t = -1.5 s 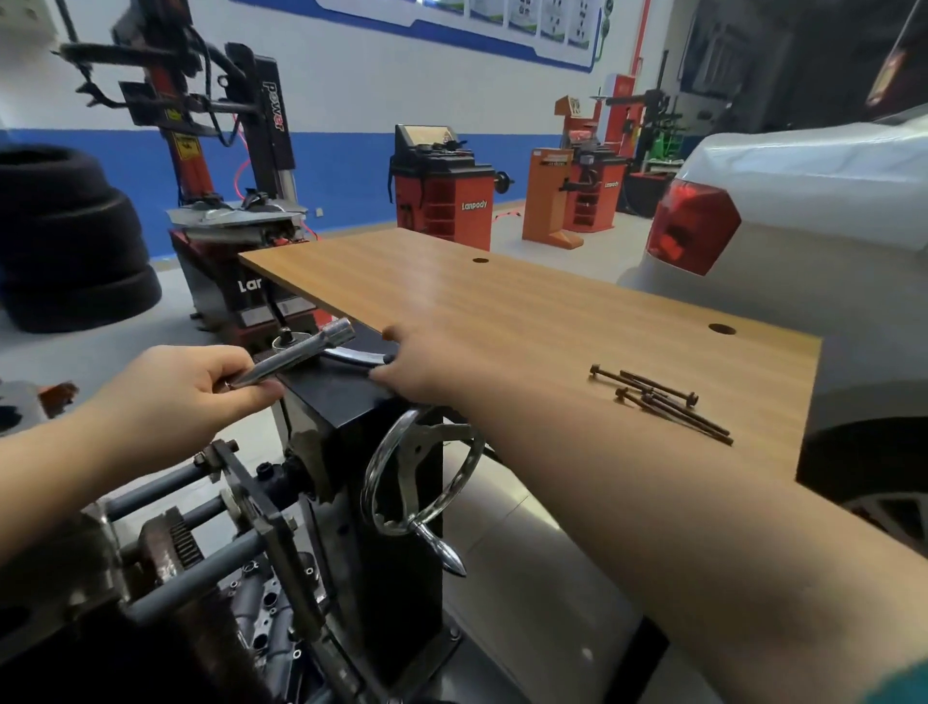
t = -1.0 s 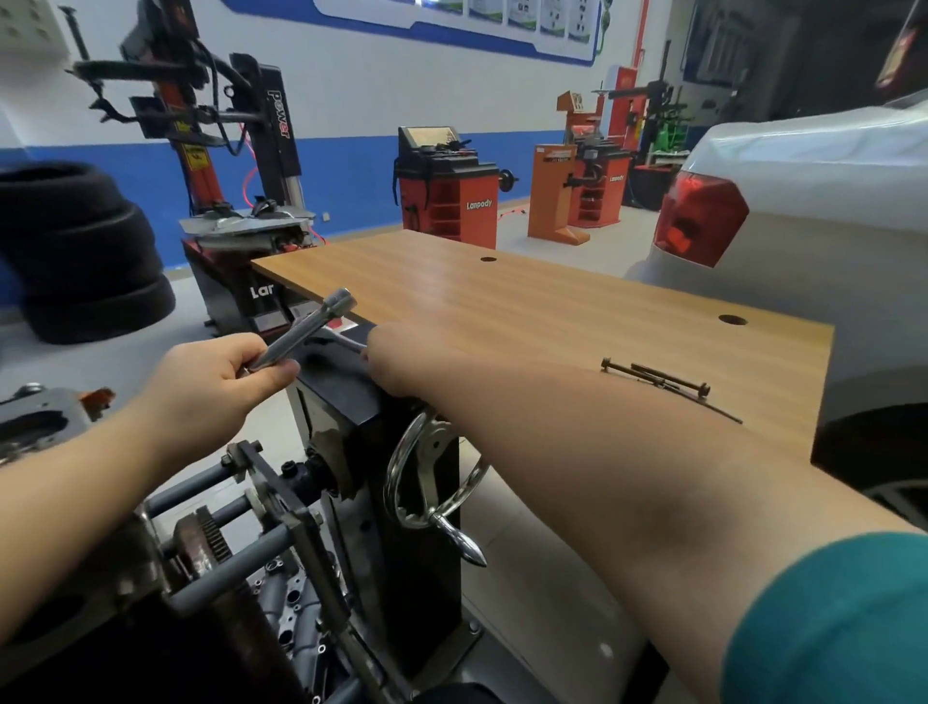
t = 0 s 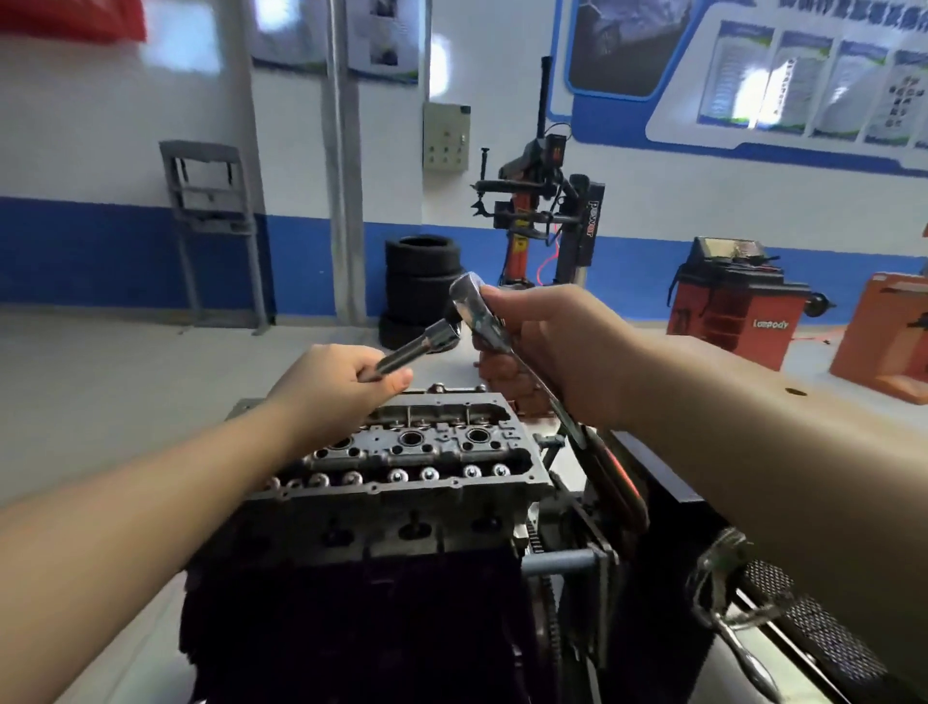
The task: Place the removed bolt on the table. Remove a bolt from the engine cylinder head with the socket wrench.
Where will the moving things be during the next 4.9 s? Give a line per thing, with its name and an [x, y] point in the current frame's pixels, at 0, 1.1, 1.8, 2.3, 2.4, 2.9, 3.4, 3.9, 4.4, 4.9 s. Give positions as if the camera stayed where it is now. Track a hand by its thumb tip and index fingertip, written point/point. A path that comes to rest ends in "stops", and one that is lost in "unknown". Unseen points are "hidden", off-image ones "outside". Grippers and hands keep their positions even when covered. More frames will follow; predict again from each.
ratchet wrench with black and orange handle: [563, 417] [551, 362] [554, 372] [538, 381] [540, 389] [612, 332] hidden hidden hidden hidden
chrome socket extension bar with bit: [392, 361] [409, 317] [394, 315] [391, 332] [390, 330] [453, 360] [453, 355] [448, 353] [441, 356] [437, 353]
left hand: [410, 372]/[369, 401] [425, 314]/[385, 345] [399, 313]/[369, 337] [411, 328]/[376, 360] [417, 325]/[381, 362] [411, 430]/[398, 394] [406, 427]/[401, 399] [406, 424]/[401, 397] [448, 401]/[459, 382] [467, 329]/[449, 355]
right hand: [475, 298]/[492, 349] [488, 256]/[486, 300] [486, 265]/[486, 310] [465, 288]/[467, 333] [458, 261]/[453, 309] [464, 292]/[470, 296] [455, 299]/[455, 305] [450, 294]/[457, 297] [432, 299]/[439, 302] [426, 278]/[434, 285]

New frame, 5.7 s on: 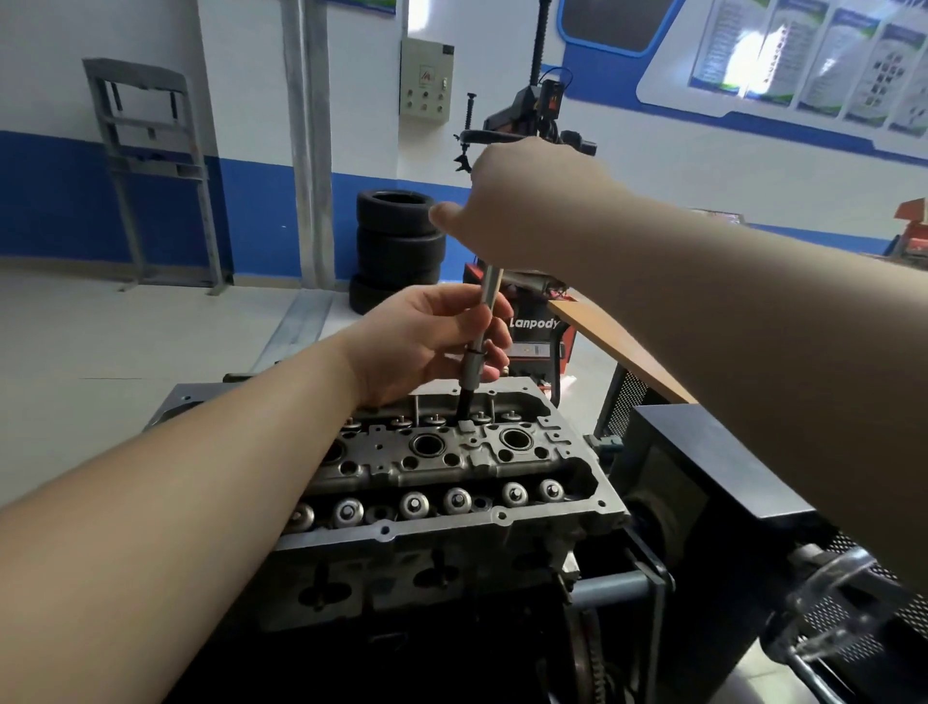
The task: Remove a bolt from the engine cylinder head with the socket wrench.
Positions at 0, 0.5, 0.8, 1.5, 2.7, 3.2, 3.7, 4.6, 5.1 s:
ratchet wrench with black and orange handle: [725, 218] [729, 220] [731, 222] [737, 225] [674, 230] [621, 219] [764, 349] [781, 454] [751, 465]
left hand: [489, 317]/[507, 323] [490, 330]/[502, 329] [475, 335]/[495, 321] [486, 340]/[496, 324] [488, 334]/[499, 334] [491, 336]/[504, 338] [478, 331]/[494, 335] [477, 329]/[492, 332] [478, 338]/[488, 331]
right hand: [439, 196]/[496, 214] [470, 204]/[490, 208] [436, 194]/[481, 226] [477, 203]/[497, 206] [499, 171]/[531, 253] [487, 163]/[547, 243] [642, 281]/[655, 307] [650, 398]/[634, 387] [448, 240]/[480, 213]

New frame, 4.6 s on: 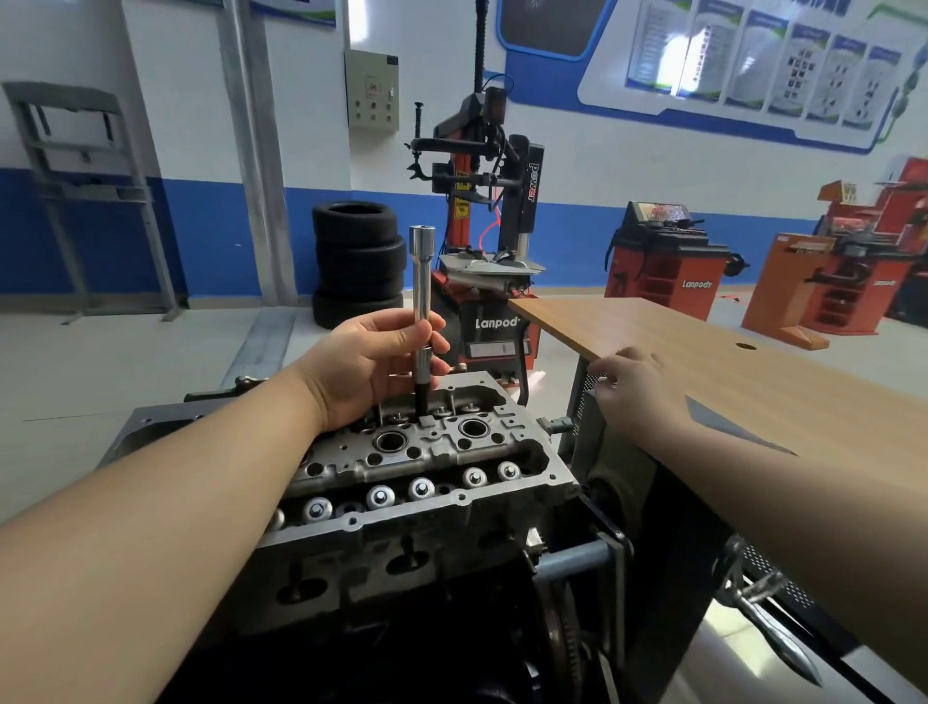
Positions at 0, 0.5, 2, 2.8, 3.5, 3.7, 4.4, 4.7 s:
ratchet wrench with black and orange handle: [708, 417] [682, 429] stops
left hand: [428, 329]/[443, 330] [430, 336]/[441, 330] [421, 308]/[444, 302] [434, 313]/[434, 304] [423, 299]/[438, 308] [441, 315]/[436, 316] [425, 311]/[440, 302] [424, 300]/[439, 298]
right hand: [598, 380]/[584, 371] [392, 247]/[420, 220] [415, 362]/[413, 353] [404, 354]/[423, 363] [414, 349]/[404, 346] [397, 362]/[421, 360] [415, 354]/[409, 343] [416, 351]/[414, 347]

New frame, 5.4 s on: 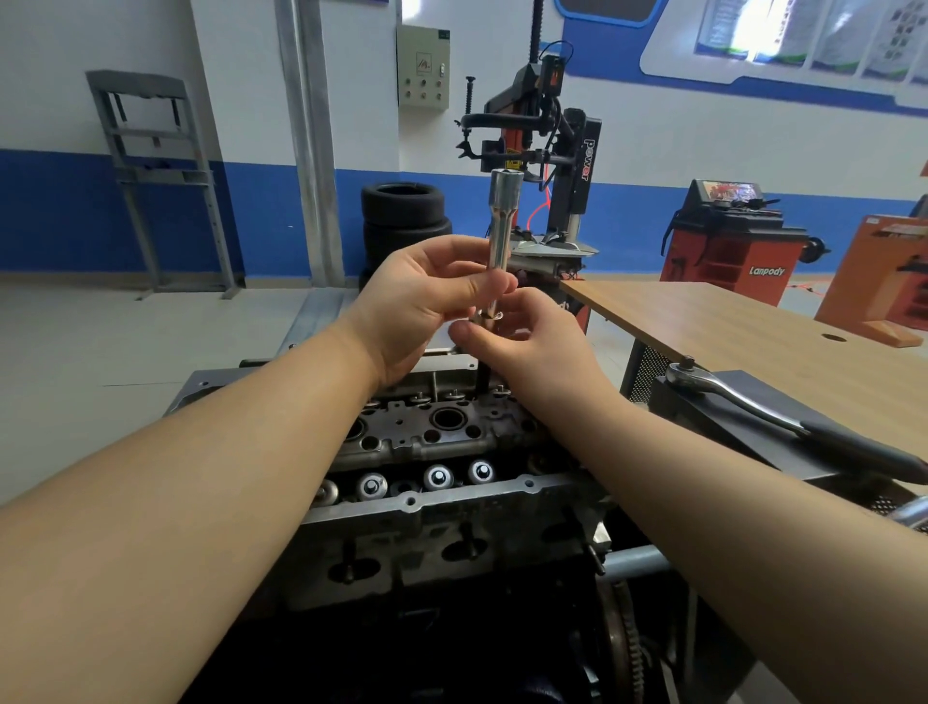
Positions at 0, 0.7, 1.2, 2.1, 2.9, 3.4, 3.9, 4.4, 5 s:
left hand: [497, 281]/[502, 263] [488, 270]/[510, 268] [485, 271]/[506, 267] [482, 268]/[506, 265] [494, 259]/[505, 256] [481, 265]/[507, 261] [479, 258]/[505, 263] [480, 273]/[503, 264] [502, 278]/[496, 269]
right hand: [455, 323]/[477, 313] [472, 315]/[469, 320] [479, 316]/[470, 328] [490, 313]/[474, 316] [473, 322]/[473, 332] [475, 320]/[477, 331] [475, 326]/[466, 316] [478, 332]/[466, 335] [459, 334]/[468, 333]

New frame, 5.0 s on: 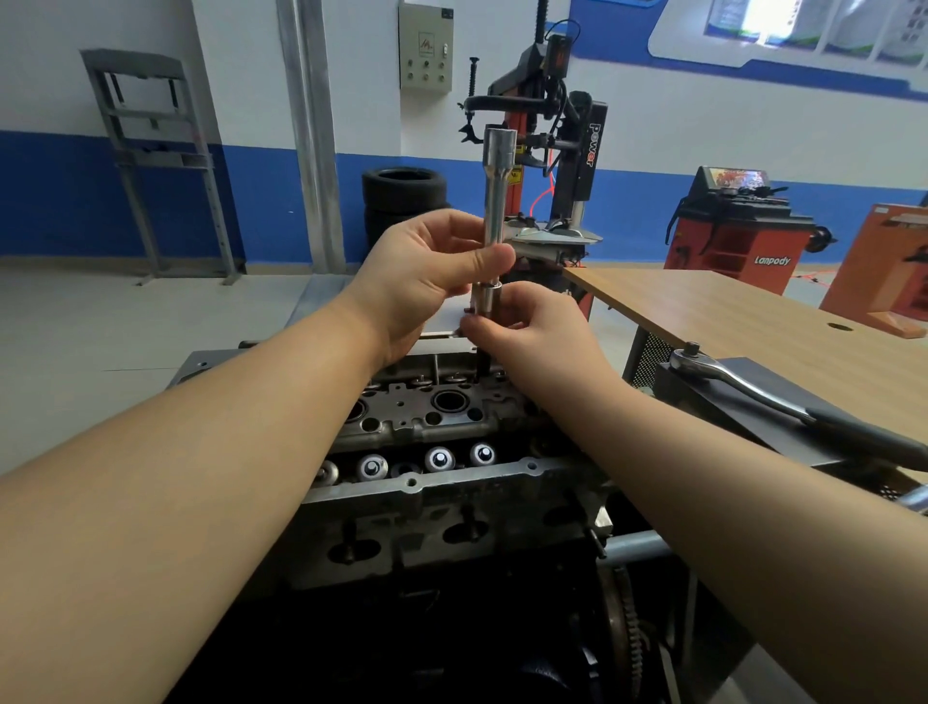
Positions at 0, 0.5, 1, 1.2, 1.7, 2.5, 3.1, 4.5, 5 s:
left hand: [506, 257]/[499, 249] [508, 262]/[498, 249] [508, 259]/[495, 250] [482, 241]/[509, 240] [486, 243]/[510, 241] [510, 247]/[499, 239] [481, 236]/[510, 242] [490, 248]/[511, 251] [489, 248]/[504, 247]
right hand: [461, 316]/[471, 315] [457, 315]/[481, 315] [459, 310]/[488, 316] [480, 305]/[480, 315] [482, 297]/[480, 309] [471, 301]/[487, 311] [486, 294]/[478, 310] [482, 311]/[473, 306] [466, 324]/[473, 314]

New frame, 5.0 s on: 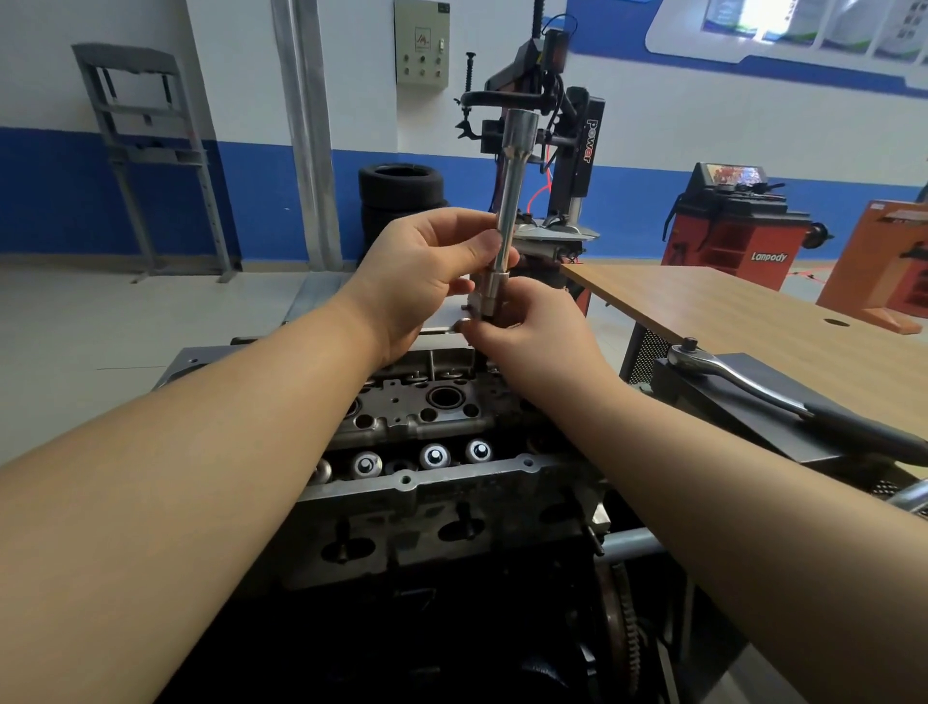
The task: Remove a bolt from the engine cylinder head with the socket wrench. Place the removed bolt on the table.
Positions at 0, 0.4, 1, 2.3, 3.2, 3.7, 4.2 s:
chrome socket extension bar with bit: [502, 247] [493, 246] [491, 239] [479, 168] [537, 321] [530, 337] [524, 350]
long dark cylinder head bolt: hidden hidden hidden [478, 335] outside outside outside
left hand: [485, 242]/[500, 241] [481, 255]/[511, 250] [497, 258]/[519, 263] [480, 195]/[492, 177] [520, 327]/[524, 310] unknown
right hand: [462, 319]/[469, 309] [473, 325]/[466, 314] [470, 355]/[474, 349] [470, 346]/[465, 330] outside outside outside

